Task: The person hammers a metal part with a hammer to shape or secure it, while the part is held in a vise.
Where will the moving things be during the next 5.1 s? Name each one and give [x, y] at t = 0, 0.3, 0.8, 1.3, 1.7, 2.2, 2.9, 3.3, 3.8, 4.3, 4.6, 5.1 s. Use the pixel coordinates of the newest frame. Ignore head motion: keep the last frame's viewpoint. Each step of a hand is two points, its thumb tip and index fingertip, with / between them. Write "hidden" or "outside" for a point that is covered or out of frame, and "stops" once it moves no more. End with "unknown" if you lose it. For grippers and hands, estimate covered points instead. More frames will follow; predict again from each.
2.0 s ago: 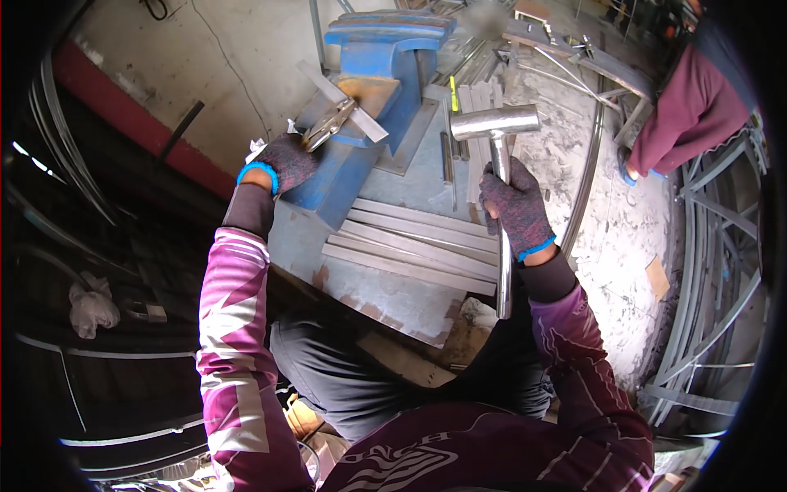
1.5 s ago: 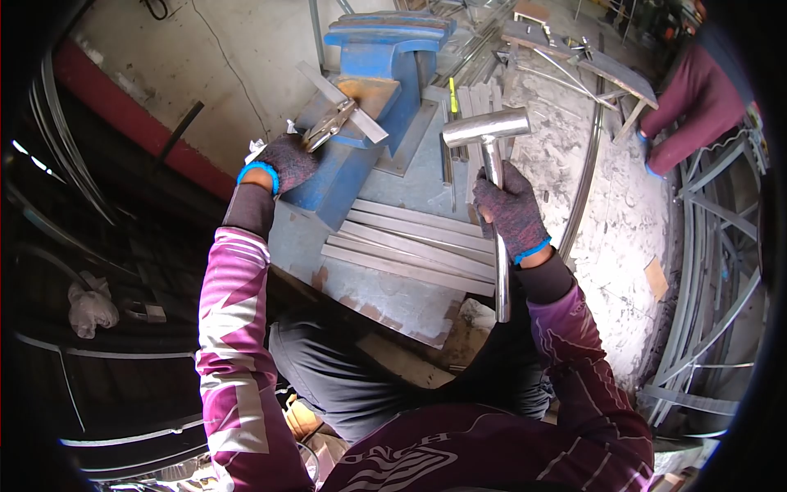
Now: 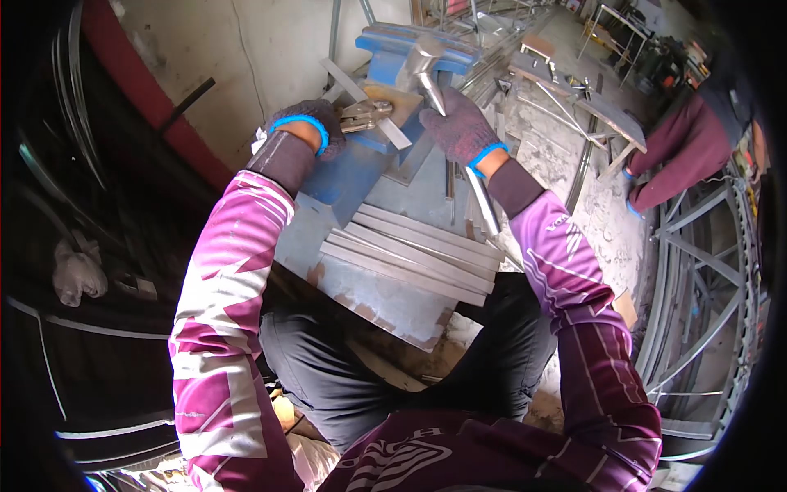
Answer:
steel hammer: [444, 113] [435, 128] [454, 165] [520, 168] [542, 178] [532, 180] [528, 179] [511, 175] [426, 66] [447, 152] [447, 182] [466, 205]
locking pliers: [357, 117] [352, 126] [340, 123] [343, 124] [346, 123] [345, 122] [345, 121] [350, 115] [351, 113] [350, 120] [335, 114] [337, 119]
flat metal strip: [366, 105] [368, 104] [388, 127] [385, 134] [387, 135] [385, 135] [384, 136] [389, 133] [388, 128] [386, 126] [394, 139] [408, 163]
left hand: [323, 136]/[319, 129] [332, 151]/[326, 140] [328, 154]/[317, 145] [326, 152]/[316, 146] [334, 150]/[321, 146] [331, 151]/[321, 142] [332, 148]/[319, 142] [324, 137]/[320, 128] [317, 133]/[316, 126] [332, 144]/[323, 132] [325, 144]/[317, 136] [324, 151]/[313, 142]
right hand: [419, 115]/[435, 108] [409, 128]/[424, 128] [431, 170]/[439, 166] [503, 159]/[506, 165] [527, 164]/[531, 169] [518, 167]/[521, 175] [515, 169]/[517, 178] [492, 166]/[498, 174] [380, 80]/[400, 57] [421, 158]/[437, 146] [424, 187]/[432, 178] [447, 216]/[452, 207]

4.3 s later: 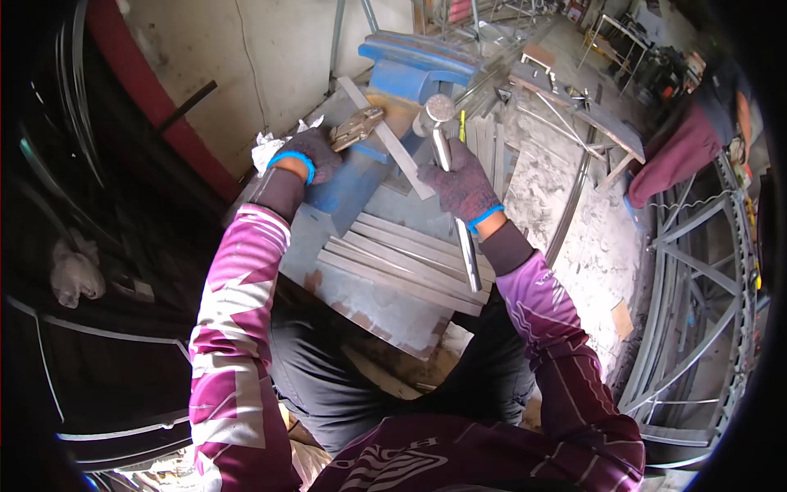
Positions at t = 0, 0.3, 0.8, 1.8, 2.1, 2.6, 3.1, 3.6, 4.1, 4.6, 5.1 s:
steel hammer: [446, 164] [445, 194] [464, 218] [465, 225] [465, 223] [467, 224] [466, 224] [467, 224] [467, 224] [470, 224] [453, 98]
flat metal strip: [386, 137] [394, 149] [407, 174] [408, 180] [407, 181] [407, 180] [406, 180] [408, 181] [407, 180] [396, 182] [407, 181]
right hand: [420, 169]/[436, 157] [423, 199]/[431, 189] [445, 228]/[450, 219] [448, 230]/[450, 217] [450, 228]/[452, 222] [451, 228]/[454, 222] [451, 228]/[453, 222] [451, 229]/[454, 223] [451, 229]/[454, 223] [453, 219]/[458, 215] [405, 61]/[415, 57]

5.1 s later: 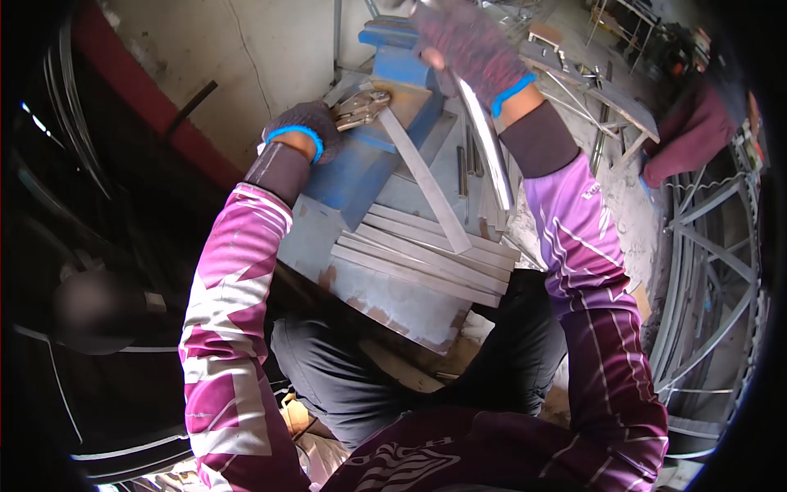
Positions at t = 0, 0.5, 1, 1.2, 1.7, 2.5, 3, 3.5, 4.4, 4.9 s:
steel hammer: [461, 80] [471, 131] [462, 201] [465, 213] [461, 217] [457, 217] [483, 197] [431, 67] [441, 178] [530, 168]
locking pliers: [354, 111] [354, 113] [338, 111] [335, 113] [340, 119] [341, 117] [342, 113] [342, 109] [339, 119] [354, 125]
flat metal strip: [418, 170] [419, 165] [423, 182] [430, 194] [425, 195] [424, 196] [421, 198] [436, 198] [429, 197] [517, 187]
left hand: [321, 140]/[320, 127] [331, 142]/[323, 131] [329, 143]/[316, 139] [325, 148]/[313, 140] [328, 151]/[312, 143] [328, 150]/[313, 143] [324, 139]/[313, 134] [314, 135]/[312, 129] [325, 146]/[312, 141] [332, 152]/[320, 138]
right hand: [406, 44]/[416, 39] [442, 136]/[450, 128] [449, 220]/[452, 199] [458, 234]/[459, 210] [457, 233]/[457, 207] [455, 235]/[457, 211] [475, 200]/[480, 196] [373, 54]/[373, 36] [428, 193]/[432, 176] [515, 154]/[520, 150]

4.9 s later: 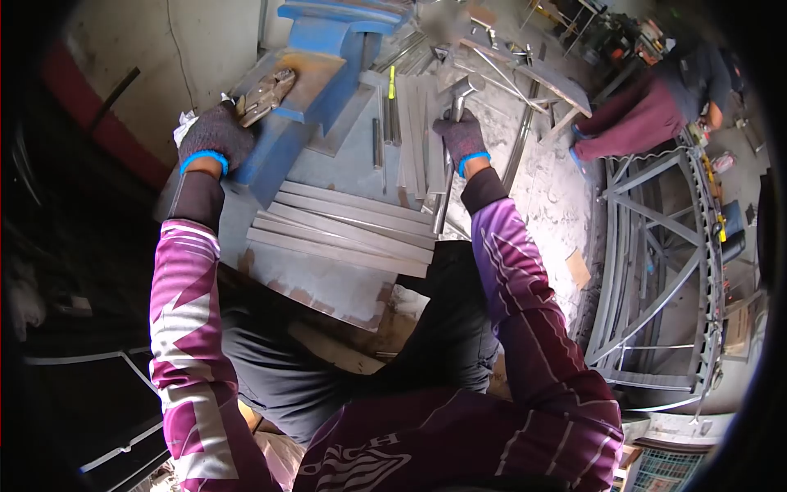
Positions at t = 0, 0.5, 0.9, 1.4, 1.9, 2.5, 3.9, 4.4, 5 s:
steel hammer: [453, 138] [439, 138] [402, 137] [390, 144] stops
locking pliers: [263, 97] [265, 98] [262, 100] [264, 99] [254, 99] [230, 165] [192, 176] [198, 170] [222, 139]
flat metal strip: [437, 154] [416, 141] hidden hidden hidden hidden hidden hidden hidden
left hand: [240, 126]/[230, 113] [240, 127]/[232, 113] [243, 127]/[230, 114] [248, 127]/[235, 111] [238, 138]/[236, 122] [259, 213]/[263, 182] [218, 201]/[215, 189] [225, 201]/[221, 188] [233, 181]/[229, 161]
right hand: [433, 121]/[440, 117] [418, 124]/[430, 119] [391, 146]/[394, 127] [384, 149]/[384, 132] [386, 261]/[390, 241] [387, 254]/[391, 237] [299, 100]/[297, 83] [325, 119]/[307, 98] [342, 123]/[321, 107]

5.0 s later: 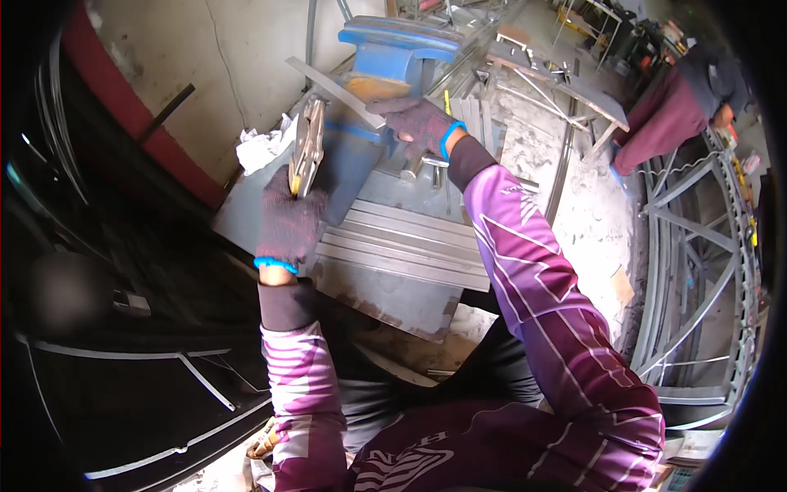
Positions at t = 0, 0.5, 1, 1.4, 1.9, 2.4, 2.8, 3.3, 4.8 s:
steel hammer: [443, 164] [443, 164] [443, 164] [443, 164] [443, 164] [443, 164] [462, 168] [461, 109] [446, 239]
locking pliers: [305, 154] [336, 130] [340, 130] [339, 131] [340, 130] [343, 126] [348, 125] [351, 125] [343, 130]
flat metal strip: [337, 92] [347, 91] [357, 100] [355, 99] [353, 99] [348, 97] [342, 90] stops
left hand: [316, 194]/[311, 175] [321, 161]/[309, 154] [325, 155]/[318, 146] [327, 156]/[318, 145] [326, 155]/[316, 147] [322, 152]/[313, 146] [318, 151]/[313, 138] [317, 149]/[315, 136] [320, 154]/[307, 152]
right hand: [411, 145]/[391, 130] [384, 117]/[373, 120] [382, 116]/[367, 115] [377, 120]/[360, 114] [378, 117]/[365, 111] [478, 158]/[476, 140] [462, 175]/[464, 162] [469, 120]/[470, 133] [462, 250]/[459, 230]

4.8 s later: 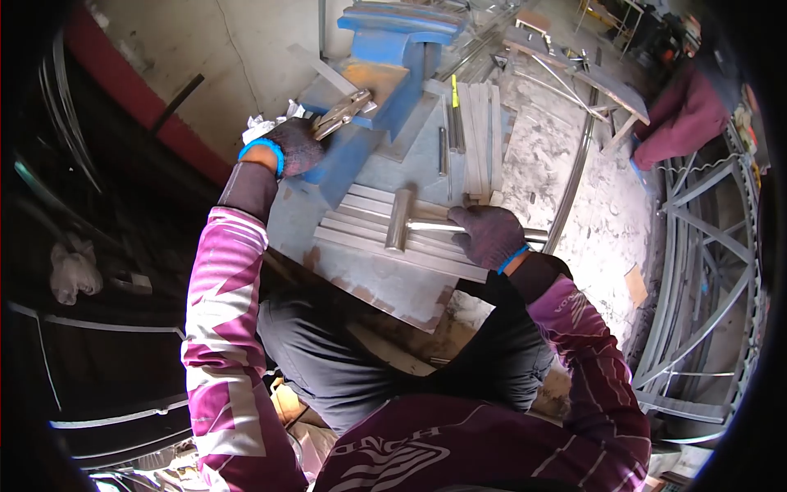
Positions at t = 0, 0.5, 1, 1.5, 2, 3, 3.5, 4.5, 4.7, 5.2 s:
steel hammer: [443, 226] [436, 233] [436, 233] [436, 233] [436, 233] [436, 233] [440, 232] [411, 16] [398, 15] [417, 108]
flat metal strip: [332, 77] [329, 77] [340, 87] [353, 96] [355, 100] [353, 99] [352, 97] [342, 93] stops
right hand: [457, 239]/[456, 218] [401, 159]/[406, 133] [372, 129]/[388, 119] [378, 141]/[394, 124] [479, 194]/[483, 177] [462, 222]/[464, 208] [456, 233]/[458, 215] [425, 51]/[414, 34] [400, 42]/[396, 23] [390, 116]/[412, 110]

